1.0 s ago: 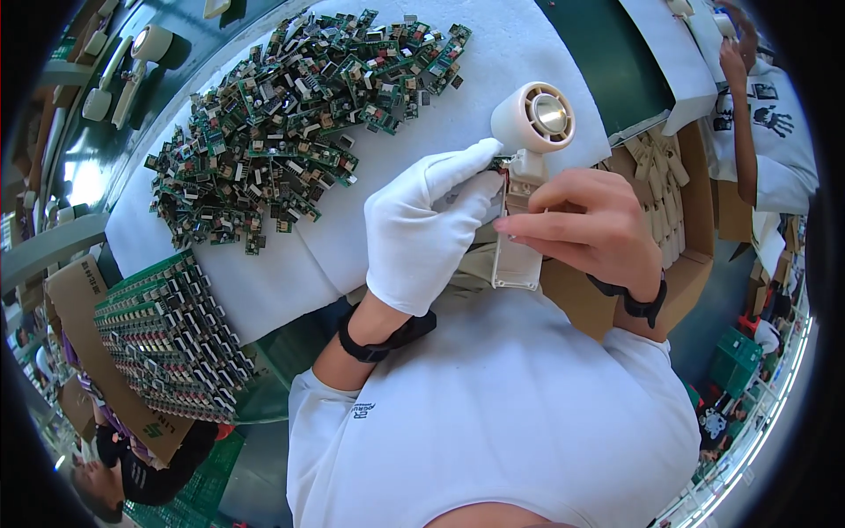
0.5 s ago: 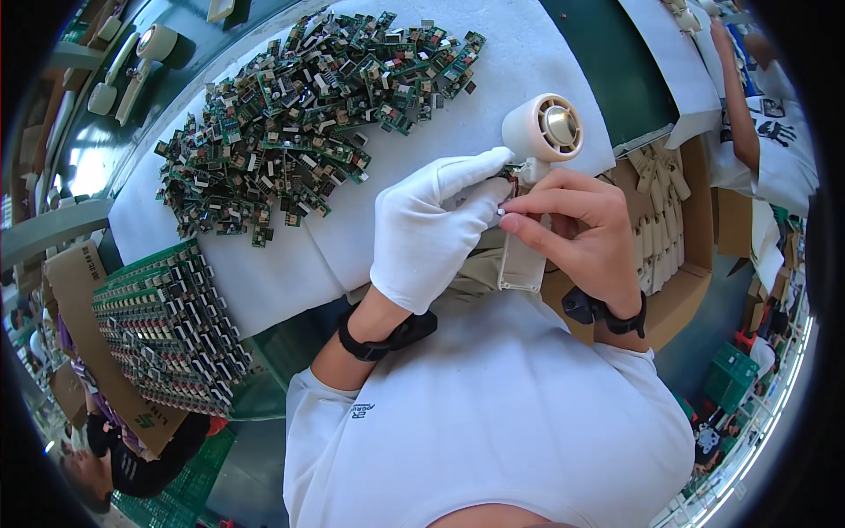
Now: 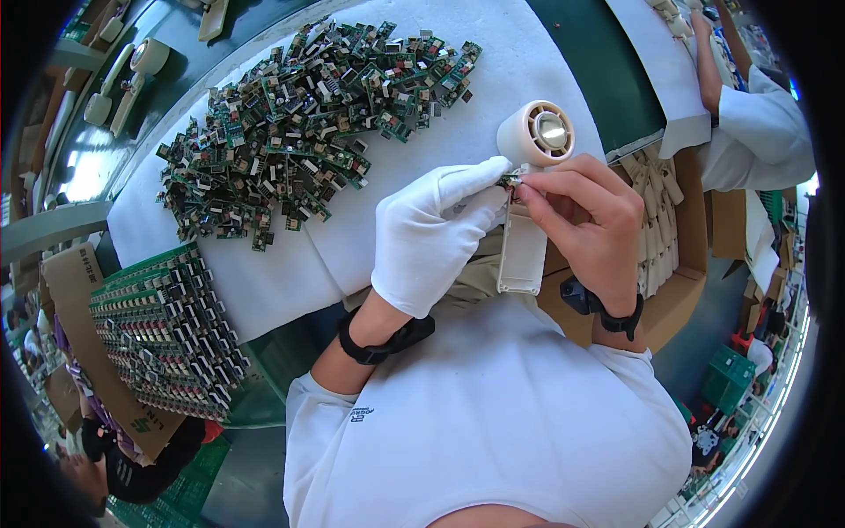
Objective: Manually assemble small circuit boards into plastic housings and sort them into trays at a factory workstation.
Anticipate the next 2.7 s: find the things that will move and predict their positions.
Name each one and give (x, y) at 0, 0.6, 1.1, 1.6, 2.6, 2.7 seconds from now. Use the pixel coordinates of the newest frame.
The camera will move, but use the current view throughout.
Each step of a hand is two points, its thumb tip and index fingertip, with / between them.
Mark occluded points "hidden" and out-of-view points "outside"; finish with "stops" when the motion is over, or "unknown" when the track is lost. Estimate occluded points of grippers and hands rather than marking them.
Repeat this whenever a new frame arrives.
white handheld fan housing: (529, 185) (532, 184) (527, 178) outside outside outside
left hand: (492, 201)/(498, 165) (501, 210)/(518, 166) (418, 201)/(398, 173) (352, 178)/(339, 164) (328, 237)/(314, 214) (331, 236)/(316, 211)
right hand: (530, 192)/(530, 180) (521, 201)/(525, 192) (526, 107)/(523, 56) outside outside outside

